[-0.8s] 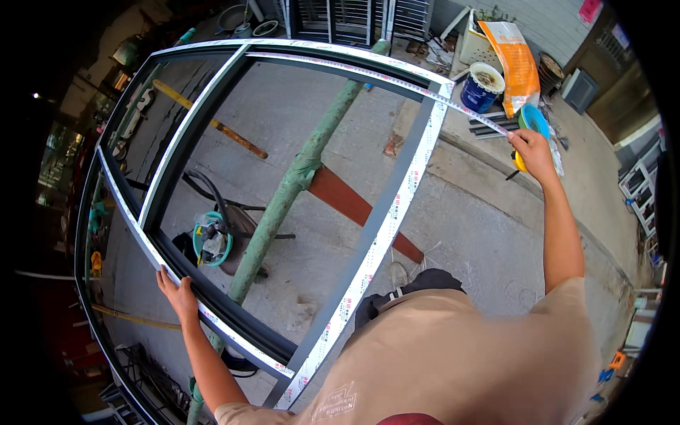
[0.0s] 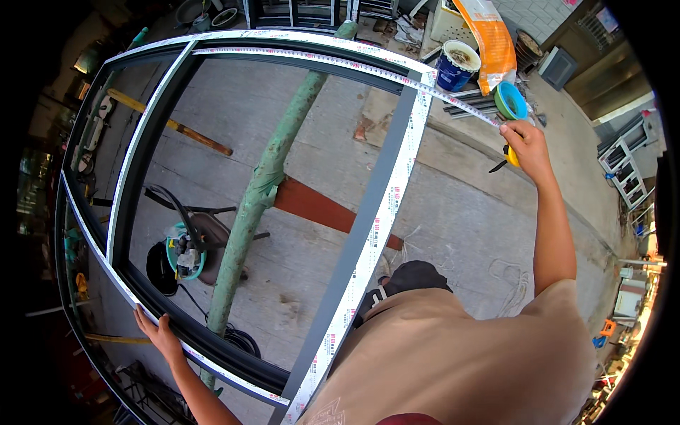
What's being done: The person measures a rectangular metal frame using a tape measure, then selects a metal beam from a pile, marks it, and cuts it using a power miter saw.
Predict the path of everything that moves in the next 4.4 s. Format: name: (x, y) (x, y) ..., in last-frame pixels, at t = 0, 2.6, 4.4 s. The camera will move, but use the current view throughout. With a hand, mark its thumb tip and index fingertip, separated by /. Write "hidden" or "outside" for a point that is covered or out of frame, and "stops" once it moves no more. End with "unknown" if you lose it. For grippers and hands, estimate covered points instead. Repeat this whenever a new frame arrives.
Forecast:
yellow tape measure: (512, 156) outside outside
right hand: (503, 129)/(506, 133) outside outside

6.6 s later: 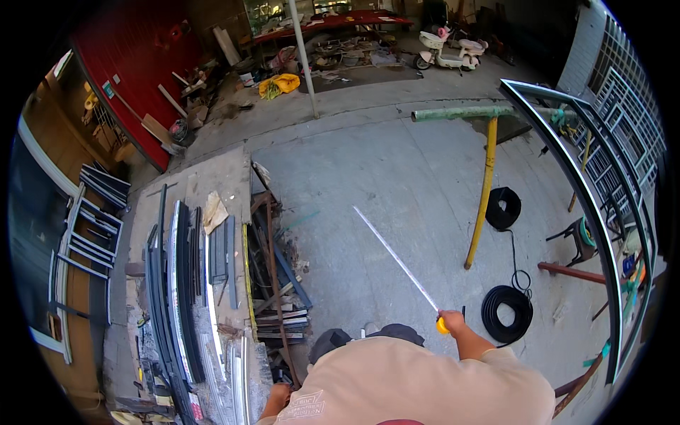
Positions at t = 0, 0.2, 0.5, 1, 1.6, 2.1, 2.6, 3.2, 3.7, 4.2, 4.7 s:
yellow tape measure: (442, 325) (414, 279) (405, 262) (365, 176) (331, 109) (299, 105) (277, 102) (228, 113) (195, 122) (162, 150) hidden
left hand: (296, 389)/(293, 389) (304, 367)/(302, 364) (285, 268)/(287, 272) (282, 205)/(284, 209) (274, 197)/(277, 200) (232, 140)/(234, 144) (244, 165)/(246, 169) (199, 168)/(203, 171) (187, 166)/(190, 169) (178, 180)/(182, 181) (137, 212)/(141, 216)
right hand: (439, 311)/(437, 318) (409, 264)/(408, 271) (397, 248)/(397, 255) (407, 247)/(411, 254) (325, 104)/(327, 109) (340, 138)/(345, 145) (270, 103)/(272, 105) (230, 111)/(234, 111) (190, 127)/(194, 127) (158, 155)/(161, 154) (140, 180)/(144, 178)

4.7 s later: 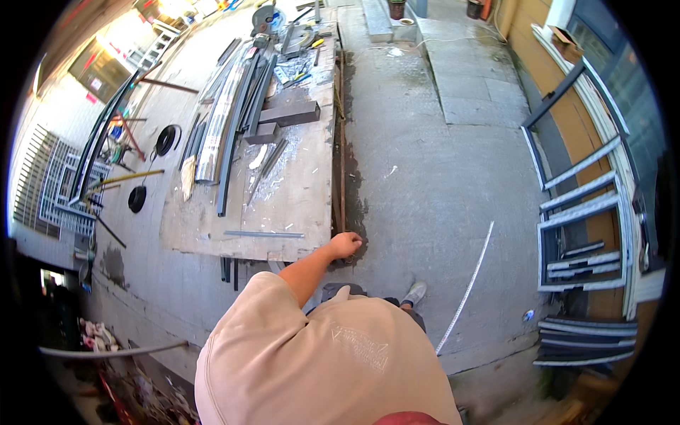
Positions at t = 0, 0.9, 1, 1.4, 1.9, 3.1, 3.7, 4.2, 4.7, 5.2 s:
yellow tape measure: hidden hidden hidden (464, 135) (421, 63) (387, 7) (337, 13) (323, 19) stops
left hand: (360, 244)/(360, 243) (358, 159)/(356, 162) (353, 140)/(353, 143) (354, 165)/(353, 171) (314, 116)/(314, 119) (256, 114)/(258, 114) (249, 133)/(250, 134) stops
right hand: (429, 354)/(422, 359) (482, 201)/(479, 209) (479, 191)/(477, 200) (461, 126)/(460, 132) (415, 55)/(415, 60) (378, 7)/(381, 9) (326, 13)/(331, 14) (312, 20)/(318, 19) stops

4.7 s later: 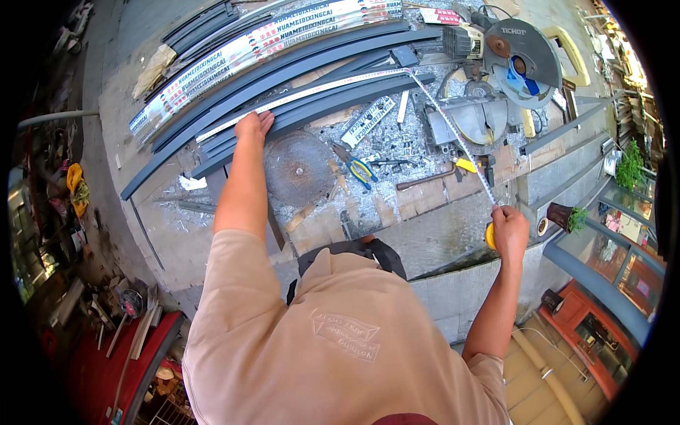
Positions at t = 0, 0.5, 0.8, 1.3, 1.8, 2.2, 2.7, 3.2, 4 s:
yellow tape measure: (491, 236) (489, 238) (493, 243) (489, 241) (483, 241) (482, 241) (479, 243) (478, 273) (441, 295)
left hand: (252, 112)/(255, 113) (252, 112)/(254, 114) (260, 111)/(261, 111) (254, 112)/(258, 113) (252, 110)/(255, 112) (252, 110)/(255, 112) (251, 108)/(257, 110) (302, 98)/(295, 85) (301, 121)/(296, 104)
right hand: (497, 207)/(498, 215) (496, 210)/(497, 219) (498, 213)/(498, 221) (497, 214)/(497, 220) (490, 215)/(490, 221) (488, 216)/(489, 222) (487, 218)/(487, 223) (484, 247)/(476, 256) (441, 273)/(436, 281)

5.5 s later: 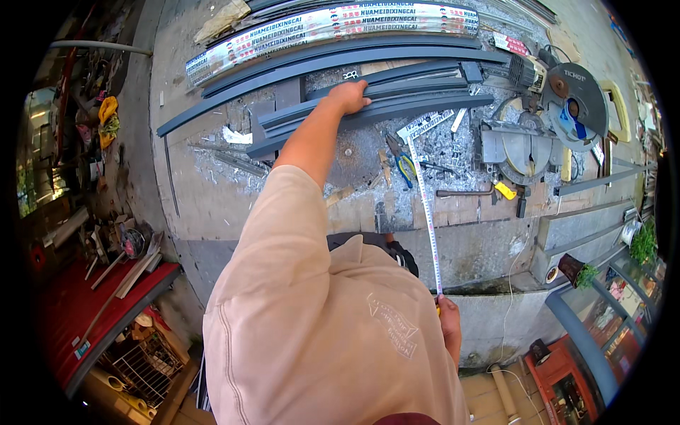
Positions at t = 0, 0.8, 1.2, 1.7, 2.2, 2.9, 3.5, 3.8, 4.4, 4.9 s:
yellow tape measure: (438, 310) (435, 303) (441, 298) (463, 289) (462, 281) (460, 269) (434, 310) (420, 317) (445, 318) (458, 322)
grey hollow metal beam: (369, 115) (345, 63) (255, 9) (178, 107) (197, 79) (218, 54) (375, 60) (359, 66) (418, 175) (479, 200)
dark grey grooved metal beam: (364, 102) (346, 52) (285, 21) (189, 86) (212, 59) (234, 38) (389, 71) (375, 72) (385, 74) (385, 74)
left hand: (368, 105)/(363, 89) (332, 71)/(331, 53) (271, 33)/(255, 19) (250, 127)/(234, 116) (262, 130)/(242, 111) (269, 126)/(246, 100) (342, 89)/(348, 66) (340, 77)/(352, 62) (403, 200)/(409, 181) (453, 233)/(439, 225)
right hand: (440, 296)/(432, 304) (437, 284)/(430, 291) (442, 279)/(435, 286) (462, 269)/(456, 277) (458, 259)/(453, 268) (458, 254)/(453, 263) (441, 291)/(432, 298) (425, 304)/(417, 309) (449, 306)/(440, 311) (468, 307)/(457, 310)

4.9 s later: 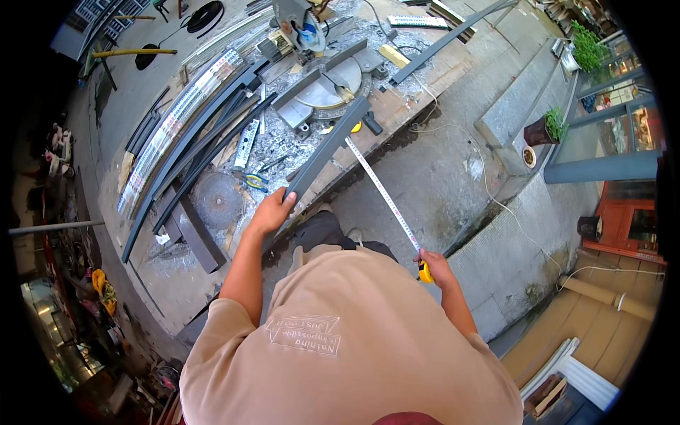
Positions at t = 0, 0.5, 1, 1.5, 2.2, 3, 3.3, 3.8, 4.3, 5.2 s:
yellow tape measure: (425, 273) (439, 254) (450, 190) (465, 145) (459, 149) (411, 131) (402, 127) (415, 105) (425, 107) (441, 121)
grey hollow metal beam: (322, 157) (366, 124) (385, 106) (333, 122) (286, 109) (222, 147) (223, 153) (235, 146) (254, 43) (325, 96)
left hand: (295, 196)/(291, 201) (326, 159)/(328, 158) (338, 147)/(337, 128) (328, 178)/(316, 159) (310, 171)/(298, 159) (181, 186)/(186, 167) (188, 186)/(191, 167) (184, 179)/(190, 161) (294, 85)/(274, 83) (324, 105)/(316, 93)
right hand: (421, 251)/(415, 262) (437, 229)/(428, 242) (443, 166)/(436, 182) (450, 125)/(449, 142) (444, 132)/(444, 148) (389, 115)/(395, 133) (379, 114)/(386, 130) (392, 95)/(400, 110) (404, 95)/(411, 110) (418, 111)/(427, 125)

